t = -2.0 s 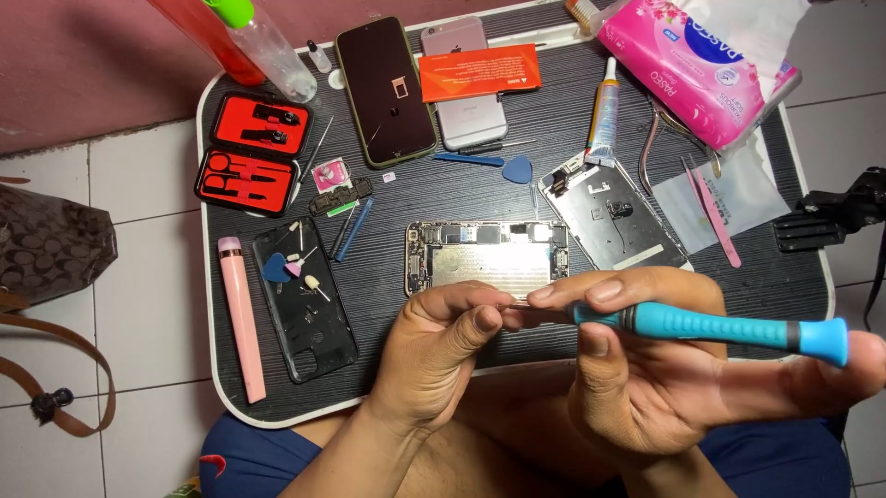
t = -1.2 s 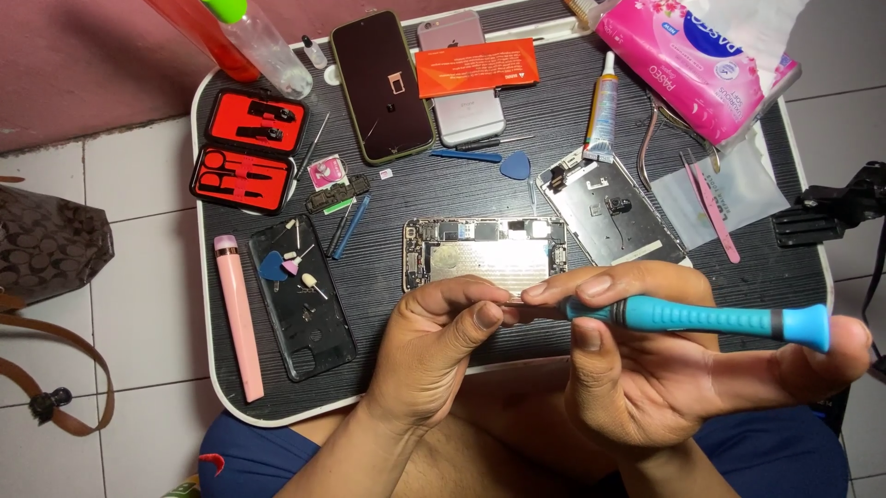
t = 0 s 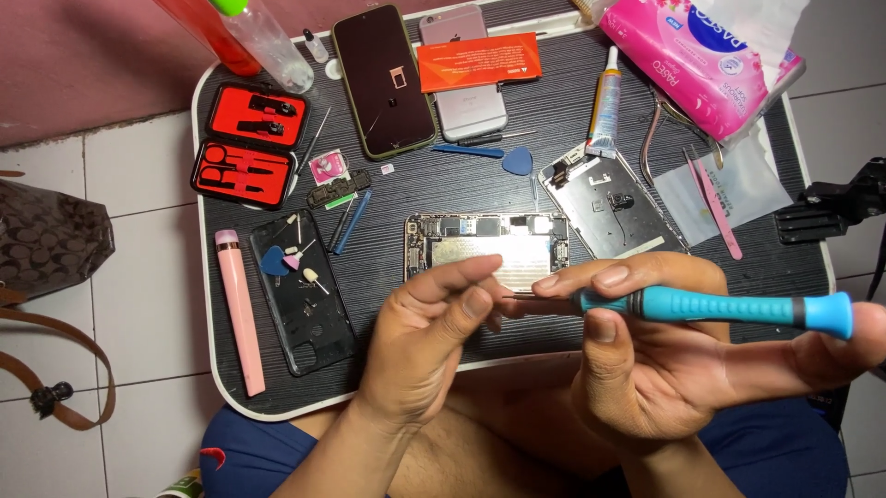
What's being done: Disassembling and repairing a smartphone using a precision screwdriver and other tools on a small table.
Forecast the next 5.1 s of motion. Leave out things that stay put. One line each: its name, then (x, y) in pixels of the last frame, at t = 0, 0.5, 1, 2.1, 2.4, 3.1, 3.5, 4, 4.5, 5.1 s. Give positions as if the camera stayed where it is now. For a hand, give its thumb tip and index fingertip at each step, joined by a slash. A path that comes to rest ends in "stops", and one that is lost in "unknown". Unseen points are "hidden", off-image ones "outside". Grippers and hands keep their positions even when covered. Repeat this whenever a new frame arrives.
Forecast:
blue precision screwdriver: (685, 306) (564, 244) (534, 238) (439, 279) (435, 280) (431, 284) (428, 285) (414, 294) (378, 295) (394, 296)
opened smartphone chassis: (486, 248) (486, 248) (471, 256) (475, 247) (474, 247) (475, 246) (473, 247) (474, 250) (433, 251) (428, 244)
left hand: (481, 303)/(496, 265) (388, 288)/(399, 254) (394, 301)/(398, 288) (393, 303)/(402, 289) (392, 304)/(400, 291) (393, 300)/(403, 284) (393, 301)/(400, 250) (394, 300)/(399, 252) (393, 299)/(394, 249) (388, 296)/(379, 278)
right hand: (591, 301)/(848, 342) (536, 259)/(645, 222) (518, 261)/(594, 200) (444, 301)/(448, 269) (440, 300)/(439, 272) (436, 296)/(430, 282) (435, 297)/(428, 284) (422, 307)/(415, 300) (388, 317)/(420, 296) (416, 308)/(450, 303)

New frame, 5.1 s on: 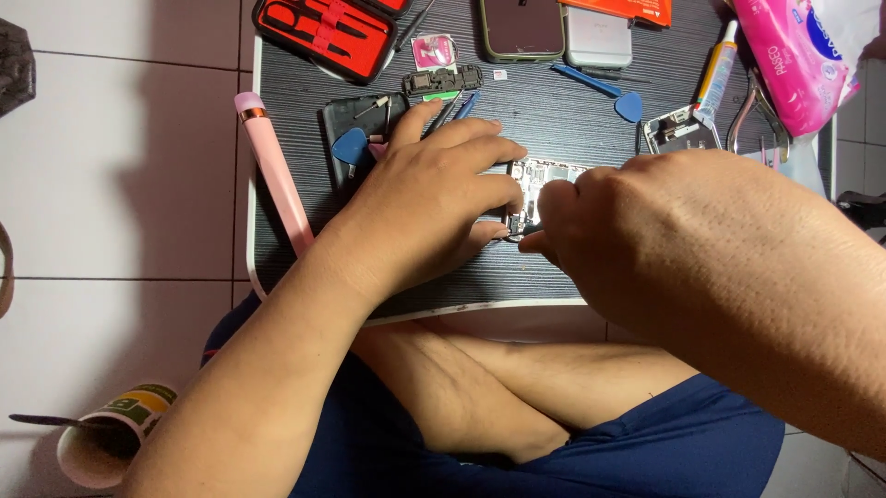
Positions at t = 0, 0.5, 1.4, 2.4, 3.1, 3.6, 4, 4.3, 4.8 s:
blue precision screwdriver: (540, 235) (551, 232) (668, 247) (639, 253) (630, 253) (629, 256) (628, 257) (628, 259) (738, 251)
opened smartphone chassis: (543, 190) (549, 193) (576, 215) stops
left hand: (495, 235)/(499, 214) (497, 236)/(505, 215) (560, 241)/(563, 197) (529, 214)/(552, 201) (568, 235)/(565, 215) (564, 237)/(566, 233) (573, 240)/(568, 233) (571, 238)/(568, 235) (593, 276)/(595, 259)
right hand: (576, 252)/(610, 253) (614, 253)/(603, 238) (678, 277)/(697, 239) (646, 273)/(655, 246) (640, 273)/(650, 246) (636, 275)/(646, 248) (634, 275)/(646, 250) (633, 278)/(649, 254) (766, 268)/(762, 217)

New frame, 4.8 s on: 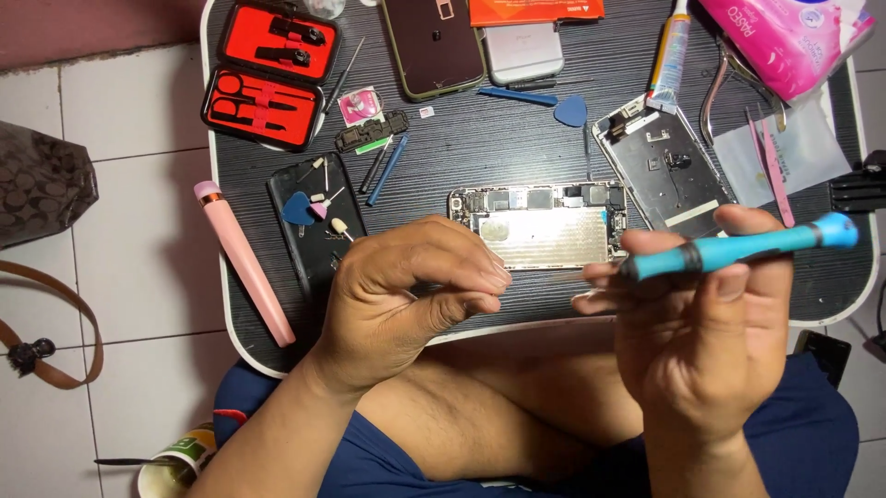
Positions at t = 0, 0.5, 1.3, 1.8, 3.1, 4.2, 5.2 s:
blue precision screwdriver: (706, 255) (722, 322) (709, 337) (711, 314) (720, 355) (718, 338) (831, 247)
opened smartphone chassis: (537, 227) (537, 227) (537, 227) (537, 227) (537, 227) (537, 227) (501, 226)
left hand: (492, 313)/(484, 297) (512, 325)/(513, 309) (518, 327)/(513, 309) (522, 318)/(518, 299) (511, 278)/(528, 289) (488, 256)/(537, 265) (493, 283)/(462, 209)
right hand: (737, 273)/(735, 208) (632, 329)/(869, 308) (604, 346)/outside (609, 327)/(878, 329) (626, 336)/(658, 303) (637, 318)/(699, 309) (728, 241)/outside

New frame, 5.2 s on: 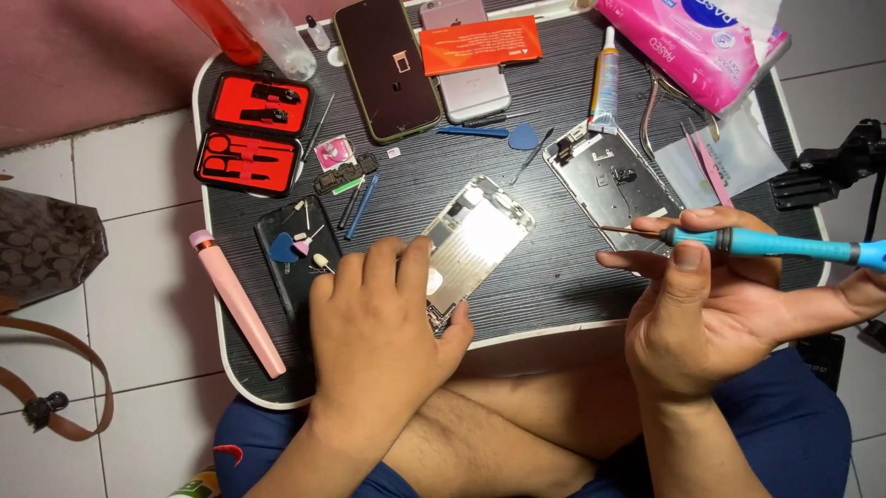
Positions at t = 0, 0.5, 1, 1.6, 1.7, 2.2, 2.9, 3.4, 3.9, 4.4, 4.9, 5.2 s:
blue precision screwdriver: (741, 241) (693, 242) (639, 222) (629, 220) (626, 219) (576, 225) (560, 231) (544, 237) (531, 239) (553, 228) (531, 242) (530, 238)
opened smartphone chassis: (468, 249) (440, 240) (430, 230) (429, 219) (427, 218) (424, 212) (417, 212) (418, 211) (409, 215) stops
left hand: (459, 303)/(422, 237) (490, 304)/(420, 252) (455, 319)/(440, 270) (472, 303)/(471, 253) (471, 303)/(478, 257) (467, 297)/(486, 258) (464, 298)/(485, 254) (465, 295)/(486, 254) (453, 289)/(484, 253) (451, 287)/(477, 248) (450, 283)/(482, 252) (454, 284)/(483, 252)
right hand: (662, 244)/(813, 243) (645, 243)/(806, 233) (606, 236)/(731, 195) (601, 237)/(715, 186) (602, 237)/(712, 186) (550, 249)/(629, 201) (539, 250)/(604, 208) (531, 257)/(577, 228) (513, 257)/(569, 231) (540, 236)/(617, 234) (546, 247)/(569, 220) (530, 262)/(562, 215)

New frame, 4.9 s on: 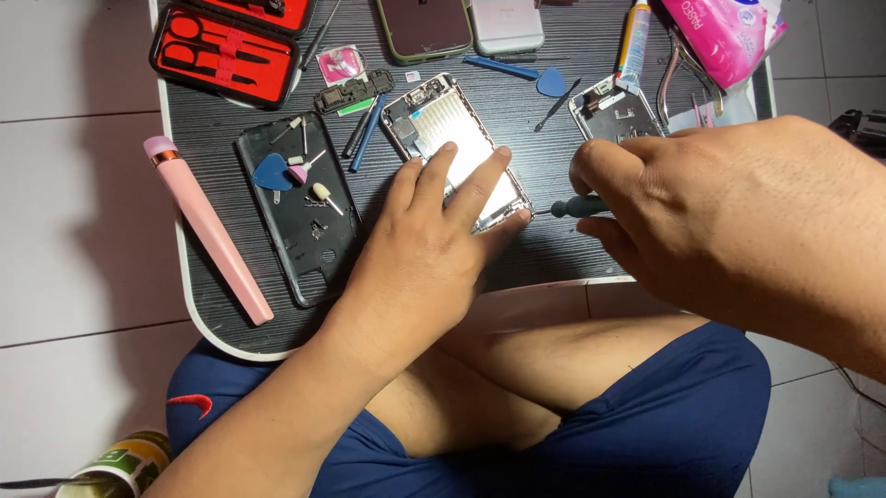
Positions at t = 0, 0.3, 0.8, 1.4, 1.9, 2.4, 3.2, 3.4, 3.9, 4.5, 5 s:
blue precision screwdriver: (588, 206) (589, 202) (588, 205) (579, 205) (573, 208) (596, 193) (605, 187) (600, 196) (596, 200) (586, 204) (563, 200)
right hand: (605, 213)/(636, 187) (585, 227)/(630, 181) (579, 213)/(666, 226) (582, 221)/(650, 216) (600, 207)/(633, 202) (579, 213)/(586, 162) (595, 214)/(605, 137) (594, 224)/(585, 158) (598, 224)/(574, 162) (596, 220)/(629, 204) (599, 207)/(621, 216)

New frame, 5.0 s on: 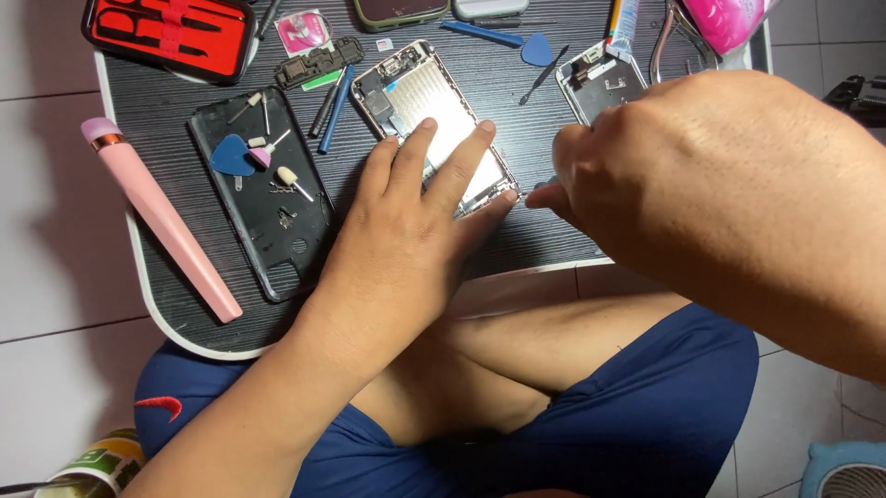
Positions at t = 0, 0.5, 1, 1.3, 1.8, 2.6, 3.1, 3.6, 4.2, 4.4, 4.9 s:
blue precision screwdriver: (551, 185) (548, 187) (547, 190) (552, 185) (563, 192) (679, 171) (671, 168) (643, 135) (639, 134) (630, 144) (611, 147)
opened smartphone chassis: (433, 131) (433, 137) (438, 132) (440, 132) (440, 136) (451, 148) (470, 168) (455, 183) (450, 182) stops
left hand: (468, 229)/(505, 196) (479, 223)/(496, 190) (467, 232)/(510, 195) (465, 234)/(507, 197) (464, 236)/(510, 199) (489, 245)/(512, 205) (516, 245)/(520, 183) (524, 238)/(529, 174) (523, 239)/(528, 173) (523, 238)/(528, 171) (517, 238)/(526, 166)
right hand: (589, 194)/(613, 203) (597, 176)/(615, 162) (582, 200)/(613, 208) (573, 204)/(630, 199) (592, 181)/(613, 161) (660, 188)/(687, 147) (616, 192)/(759, 151) (594, 156)/(735, 111) (591, 157)/(727, 113) (581, 166)/(714, 136) (588, 150)/(683, 132)

